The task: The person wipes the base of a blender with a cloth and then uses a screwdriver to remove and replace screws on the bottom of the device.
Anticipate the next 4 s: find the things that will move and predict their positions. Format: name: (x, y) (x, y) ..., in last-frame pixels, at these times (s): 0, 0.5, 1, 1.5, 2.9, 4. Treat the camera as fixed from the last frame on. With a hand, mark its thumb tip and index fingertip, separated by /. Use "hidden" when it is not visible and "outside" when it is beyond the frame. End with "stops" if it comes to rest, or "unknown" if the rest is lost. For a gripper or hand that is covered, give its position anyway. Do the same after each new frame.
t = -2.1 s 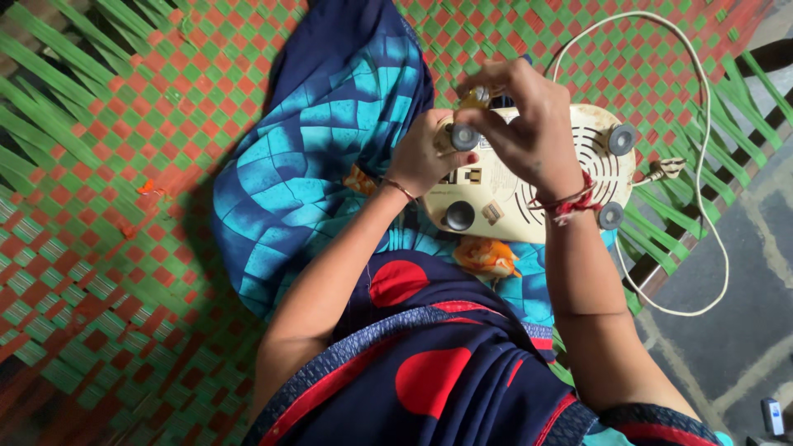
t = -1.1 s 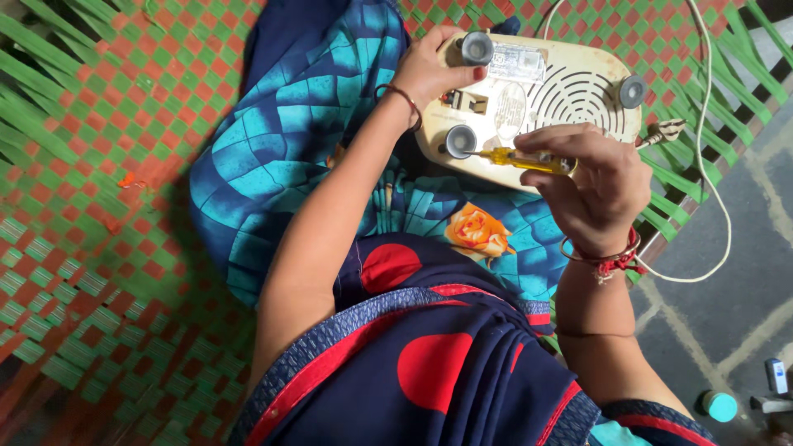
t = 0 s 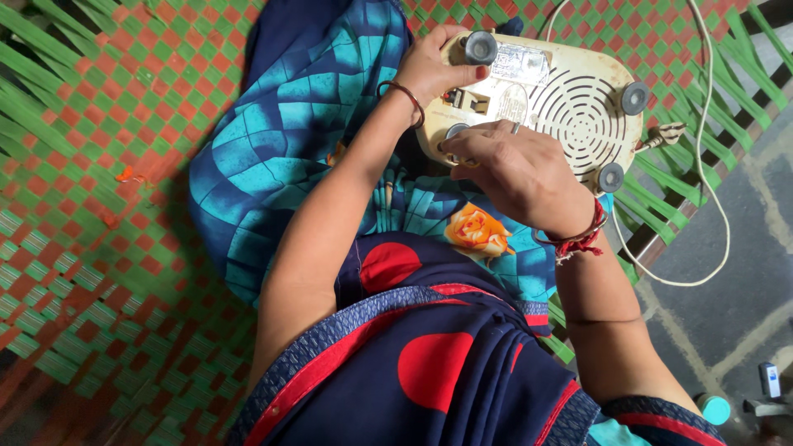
yellow screwdriver: (454, 157) (452, 156) (454, 149) (457, 141) hidden hidden
left hand: (487, 74)/(473, 37) (486, 74)/(470, 36) (484, 76)/(469, 37) (482, 76)/(468, 41) (469, 82)/(457, 46) (463, 84)/(451, 50)
right hand: (454, 171)/(464, 148) (451, 167)/(460, 143) (446, 173)/(449, 151) (448, 161)/(465, 127) (438, 167)/(438, 133) (436, 204)/(432, 189)

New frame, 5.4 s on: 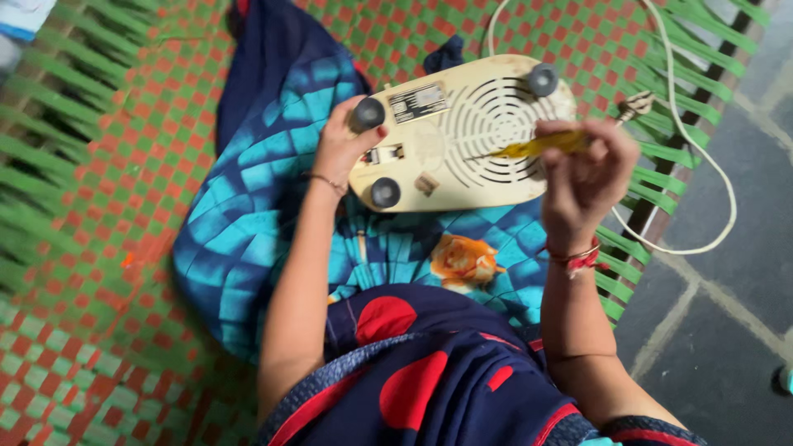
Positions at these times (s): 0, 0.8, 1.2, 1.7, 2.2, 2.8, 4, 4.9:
cream blender base: (463, 136) (438, 147) (440, 148) (439, 153) (438, 158) (434, 160) (434, 134) (436, 138)
yellow screwdriver: (535, 146) (630, 103) (618, 95) (606, 91) (572, 90) (560, 88) (549, 32) (552, 30)
left hand: (385, 130)/(362, 97) (504, 136)/(498, 76) (506, 140)/(494, 81) (502, 148)/(506, 114) (501, 152)/(507, 117) (503, 151)/(508, 115) (504, 122)/(503, 64) (504, 124)/(508, 71)
right hand: (547, 148)/(587, 129) (645, 109)/(701, 96) (633, 100)/(692, 83) (617, 96)/(664, 79) (569, 100)/(614, 74) (560, 102)/(593, 74) (566, 26)/(571, 1) (550, 10)/outside

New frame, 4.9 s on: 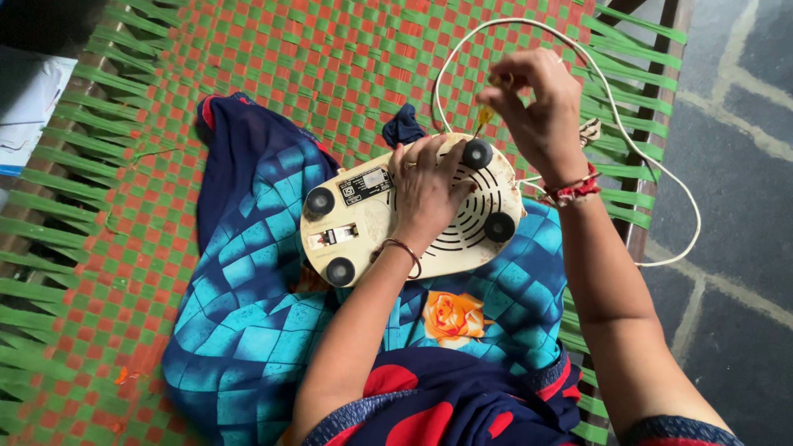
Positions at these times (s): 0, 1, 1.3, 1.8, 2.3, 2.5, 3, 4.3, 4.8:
cream blender base: (411, 209) (411, 209) (411, 209) (412, 210) (410, 208) (408, 206) (408, 205) (409, 208) (395, 190)
yellow screwdriver: (487, 109) (485, 104) (483, 108) (507, 93) (512, 94) (512, 104) (493, 110) (503, 111) (547, 154)
left hand: (472, 185)/(463, 141) (472, 183)/(460, 141) (472, 184)/(460, 141) (464, 184)/(459, 144) (464, 180)/(457, 140) (463, 181)/(453, 142) (468, 177)/(457, 139) (467, 181)/(456, 144) (452, 164)/(447, 123)
right hand: (482, 93)/(497, 68) (485, 101)/(490, 76) (481, 106)/(490, 82) (510, 80)/(519, 52) (525, 80)/(535, 44) (529, 93)/(534, 66) (483, 110)/(491, 59) (502, 97)/(515, 72) (552, 145)/(574, 120)

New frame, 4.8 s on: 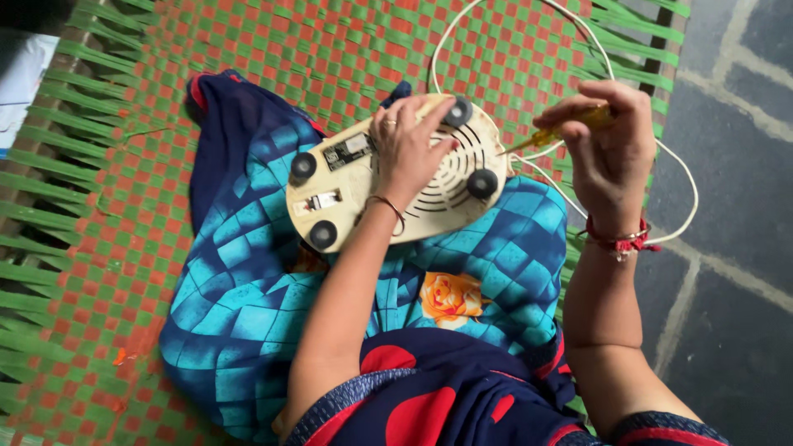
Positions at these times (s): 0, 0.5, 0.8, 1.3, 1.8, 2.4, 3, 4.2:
yellow screwdriver: (558, 131) (531, 171) (519, 175) (507, 182) (501, 180) (510, 187) (502, 187) (495, 177)
left hand: (455, 145)/(451, 101) (448, 134)/(442, 94) stops
right hand: (564, 122)/(588, 95) (529, 172)/(550, 148) (519, 173)/(527, 151) (505, 184)/(508, 165) (495, 186)/(498, 169) (510, 186)/(515, 175) (503, 194)/(501, 180) (485, 178)/(495, 153)

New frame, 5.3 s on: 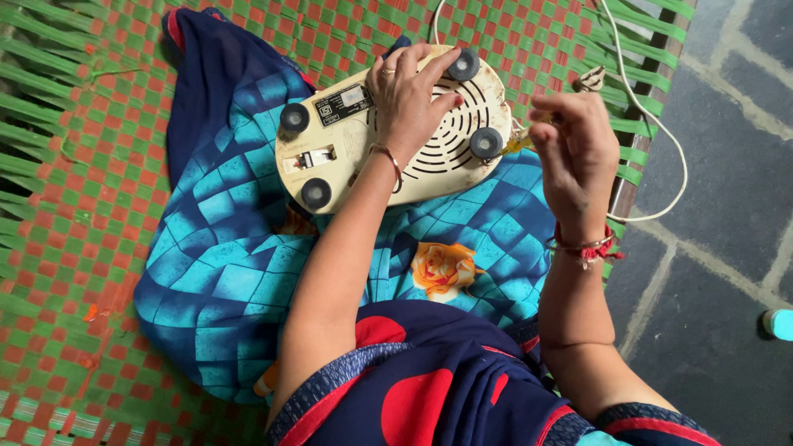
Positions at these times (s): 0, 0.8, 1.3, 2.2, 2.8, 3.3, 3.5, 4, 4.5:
cream blender base: (393, 129) (394, 127) (394, 127) (399, 130) (398, 128) (424, 126) (423, 126) (427, 128) (439, 118)
yellow screwdriver: (520, 144) (540, 156) (531, 152) (537, 144) (540, 137) (543, 130) (544, 127) (337, 79) (322, 52)
left hand: (460, 98)/(457, 52) (461, 99)/(457, 51) (463, 98)/(458, 51) (467, 100)/(465, 54) (466, 93)/(463, 46) (476, 145)/(472, 97) (483, 140)/(471, 92) (486, 102)/(468, 52) (522, 102)/(507, 59)
right hand: (534, 121)/(544, 104) (589, 146)/(579, 94) (614, 103)/(591, 104) (613, 75)/(578, 77) (511, 202)/(492, 172) (552, 180)/(543, 142) (562, 125)/(555, 106) (328, 78)/(345, 9) (322, 56)/(308, 15)

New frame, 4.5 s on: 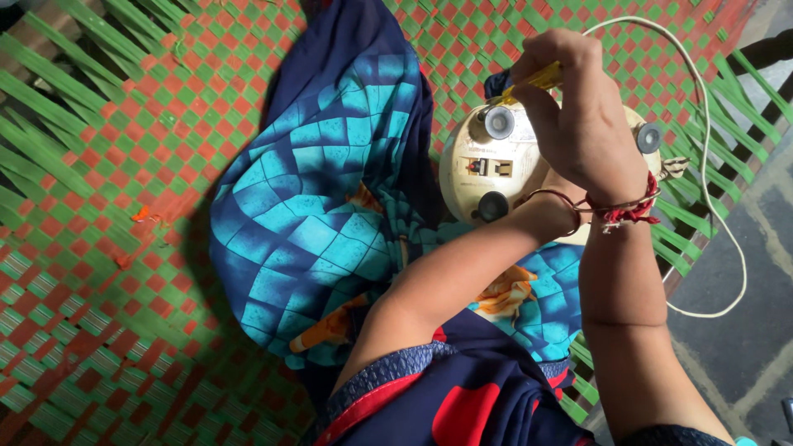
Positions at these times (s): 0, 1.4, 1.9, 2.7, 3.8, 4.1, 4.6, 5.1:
cream blender base: (545, 171) (547, 178) (540, 176) (546, 178) (571, 186) (560, 184) (552, 185) (548, 171)
yellow screwdriver: (528, 85) (495, 102) (501, 73) (499, 122) (504, 129) (532, 103) (504, 129) (594, 149)
left hand: (634, 188)/(637, 146) (629, 185)/(613, 161) (616, 172)/(591, 157) (614, 194)/(618, 169) (453, 122)/(485, 97) (425, 110)/(450, 78) (419, 100)/(448, 76) (424, 83)/(438, 62)
right hand: (518, 87)/(544, 53) (487, 101)/(480, 53) (501, 77)/(509, 25) (504, 123)/(507, 91) (507, 140)/(513, 103) (545, 104)/(553, 60) (514, 126)/(521, 98) (628, 145)/(662, 111)

